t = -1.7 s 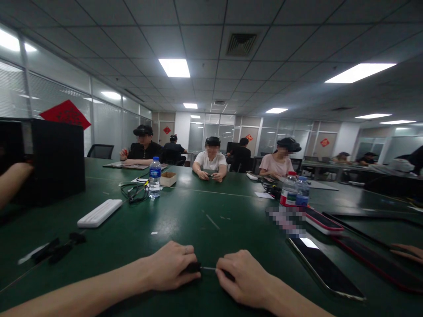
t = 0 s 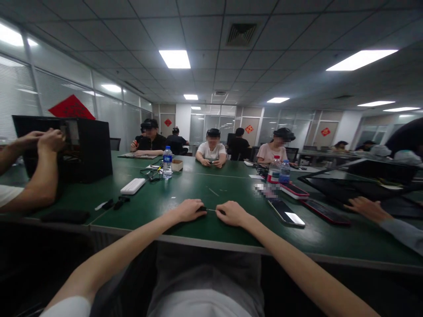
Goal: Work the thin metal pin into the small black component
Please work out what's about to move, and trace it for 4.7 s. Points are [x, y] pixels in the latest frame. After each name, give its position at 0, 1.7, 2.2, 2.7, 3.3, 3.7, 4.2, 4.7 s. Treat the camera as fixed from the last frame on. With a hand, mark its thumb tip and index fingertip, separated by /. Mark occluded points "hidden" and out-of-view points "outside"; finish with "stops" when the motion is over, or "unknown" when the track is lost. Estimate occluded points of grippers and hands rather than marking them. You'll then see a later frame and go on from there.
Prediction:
small black component: [202, 209] [201, 218] [201, 220] [201, 219] [207, 200] [210, 204] stops
thin metal pin tool with black handle: [215, 210] [215, 222] [214, 223] [215, 220] [219, 201] [222, 205] [222, 207] [221, 208]
left hand: [206, 213]/[203, 211] [206, 223]/[202, 220] [206, 224]/[203, 223] [206, 224]/[207, 220] [211, 204]/[213, 200] [214, 207]/[215, 204] [213, 209]/[214, 206] [212, 209]/[213, 207]
right hand: [217, 213]/[219, 215] [220, 232]/[220, 222] [216, 227]/[220, 227] [218, 221]/[221, 222] [221, 203]/[223, 207] [224, 206]/[226, 210] [223, 208]/[225, 213] [221, 208]/[224, 213]

